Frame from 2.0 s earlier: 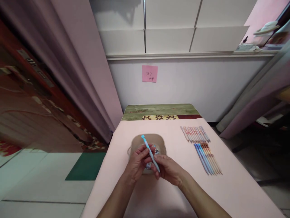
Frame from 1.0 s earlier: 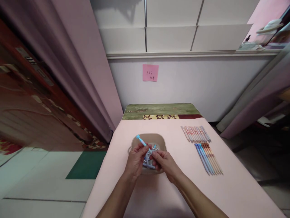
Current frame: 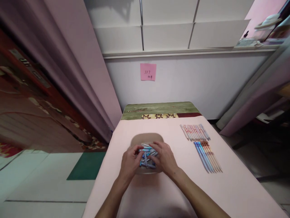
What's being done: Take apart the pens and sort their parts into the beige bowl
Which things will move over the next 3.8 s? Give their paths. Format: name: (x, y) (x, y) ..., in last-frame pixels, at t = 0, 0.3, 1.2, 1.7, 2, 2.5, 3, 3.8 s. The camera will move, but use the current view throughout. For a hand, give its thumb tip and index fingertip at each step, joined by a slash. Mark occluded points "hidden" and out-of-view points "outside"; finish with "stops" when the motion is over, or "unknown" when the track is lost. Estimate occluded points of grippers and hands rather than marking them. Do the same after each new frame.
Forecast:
periwinkle blue pen: (201, 157) (201, 157) (196, 147) (151, 154) (148, 153) stops
left hand: (144, 151)/(145, 149) (145, 152)/(147, 151) (139, 145)/(139, 144) (150, 148)/(150, 145) (149, 148)/(149, 145) (148, 149)/(150, 146) (151, 151)/(150, 147) (145, 151)/(146, 148)
right hand: (151, 154)/(150, 146) (151, 155)/(150, 151) (196, 151)/(197, 153) (153, 152)/(149, 161) (150, 156)/(150, 162) (151, 153)/(148, 161) (148, 162)/(153, 162) (154, 156)/(154, 151)

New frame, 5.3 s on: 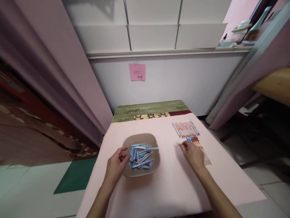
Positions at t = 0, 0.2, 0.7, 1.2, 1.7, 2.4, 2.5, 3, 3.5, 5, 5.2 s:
periwinkle blue pen: (188, 140) (193, 147) (181, 145) (167, 148) (160, 145) (148, 149) (146, 153) (141, 153) (139, 152) (142, 150) (142, 150)
left hand: (131, 154)/(128, 148) (126, 151)/(125, 148) (145, 150)/(147, 152) unknown
right hand: (181, 145)/(183, 146) (196, 152)/(199, 153) (185, 149)/(186, 152) (168, 147)/(168, 151) (155, 150)/(155, 151) (148, 147)/(147, 152) (146, 149)/(144, 156) (143, 153)/(141, 160) (141, 152)/(138, 159) (150, 153)/(149, 150) (152, 152)/(151, 149)

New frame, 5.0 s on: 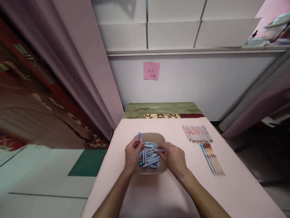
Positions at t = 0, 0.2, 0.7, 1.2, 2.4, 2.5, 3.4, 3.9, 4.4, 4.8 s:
light blue pen: (208, 159) (208, 159) (208, 159) (208, 159) (206, 153) (193, 148) (149, 151) (150, 149) (149, 146) (153, 147)
left hand: (144, 143)/(143, 142) (147, 145)/(147, 143) (150, 152)/(150, 151) (148, 151)/(151, 146) (145, 150)/(145, 147) (150, 150)/(149, 147) (152, 148)/(151, 145) (151, 144)/(150, 144) (148, 142)/(147, 141) (145, 147)/(147, 144)
right hand: (159, 152)/(159, 150) (162, 151)/(160, 149) (153, 145)/(153, 142) (153, 147)/(151, 144) (206, 157)/(207, 159) (192, 153)/(193, 156) (149, 160)/(154, 160) (151, 155)/(155, 155) (153, 153)/(158, 152) (162, 150)/(160, 149)

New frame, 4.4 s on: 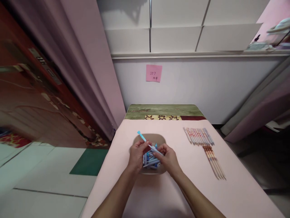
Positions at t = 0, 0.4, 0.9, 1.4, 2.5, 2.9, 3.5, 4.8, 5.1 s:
peach pen with brown top: (211, 163) (211, 163) (211, 163) (211, 163) (194, 149) (152, 156) (149, 151) (153, 151) (157, 160)
left hand: (149, 142)/(148, 141) (146, 147)/(148, 144) (148, 149)/(148, 148) (145, 149)/(147, 148) (150, 146)/(149, 144) (153, 149)/(154, 146) (150, 146)/(149, 144) (144, 148)/(145, 148) (146, 149)/(147, 149)
right hand: (154, 153)/(158, 152) (162, 151)/(161, 149) (154, 149)/(154, 143) (156, 148)/(155, 142) (193, 153)/(193, 156) (154, 155)/(150, 163) (152, 154)/(152, 160) (157, 153)/(158, 144) (157, 147)/(155, 146)

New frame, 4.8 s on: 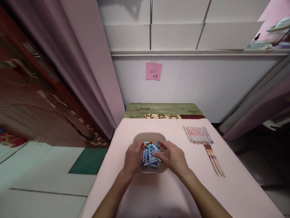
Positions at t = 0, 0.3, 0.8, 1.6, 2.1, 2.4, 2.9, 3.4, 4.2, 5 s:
peach pen with brown top: (153, 150) (157, 159) (157, 159) (157, 159) hidden hidden hidden hidden hidden hidden
peach pen with brown top: (212, 160) (212, 160) (212, 160) (207, 148) (154, 155) (152, 149) (150, 146) (153, 146) (151, 147) hidden
peach pen with brown top: (215, 160) (215, 160) (215, 160) (215, 160) (215, 160) (215, 160) (215, 160) (215, 160) (215, 160) (213, 154)
left hand: (144, 147)/(145, 147) (146, 148)/(147, 148) (145, 146)/(145, 145) (148, 146)/(147, 144) (155, 148)/(154, 145) (156, 147)/(153, 144) (151, 142)/(150, 141) (148, 142)/(147, 140) (144, 148)/(145, 147) (143, 148)/(146, 146)
right hand: (158, 151)/(158, 143) (157, 146)/(155, 145) (175, 149)/(174, 146) (203, 153)/(203, 156) (157, 153)/(152, 161) (153, 157)/(156, 157) (153, 149)/(153, 154) (162, 152)/(162, 152) (159, 146)/(157, 144) (212, 158)/(218, 161)

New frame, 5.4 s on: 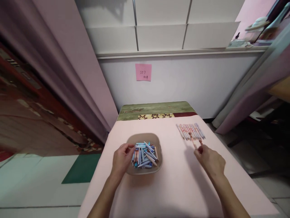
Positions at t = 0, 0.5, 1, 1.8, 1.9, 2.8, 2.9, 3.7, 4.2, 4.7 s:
peach pen with brown top: (195, 145) (139, 153) (137, 149) (137, 149) (139, 149) (140, 151) (141, 151) hidden hidden hidden
peach pen with brown top: (201, 143) (201, 143) (201, 143) (201, 143) (201, 143) (201, 143) (201, 143) (205, 155) (168, 152) (143, 151)
left hand: (137, 148)/(137, 147) (143, 148)/(143, 146) (142, 146)/(140, 144) (138, 144)/(135, 143) (136, 144)/(134, 143) (137, 151)/(140, 149) (135, 151)/(138, 150) (125, 152)/(127, 145) (140, 150)/(139, 153) (138, 149)/(140, 148)
right hand: (195, 151)/(197, 153) (145, 152)/(143, 160) (144, 151)/(144, 158) (147, 155)/(151, 154) (151, 154)/(153, 154) (148, 146)/(147, 147) (149, 146)/(149, 146) (206, 154)/(209, 160) (168, 155)/(172, 161) (150, 156)/(153, 160)

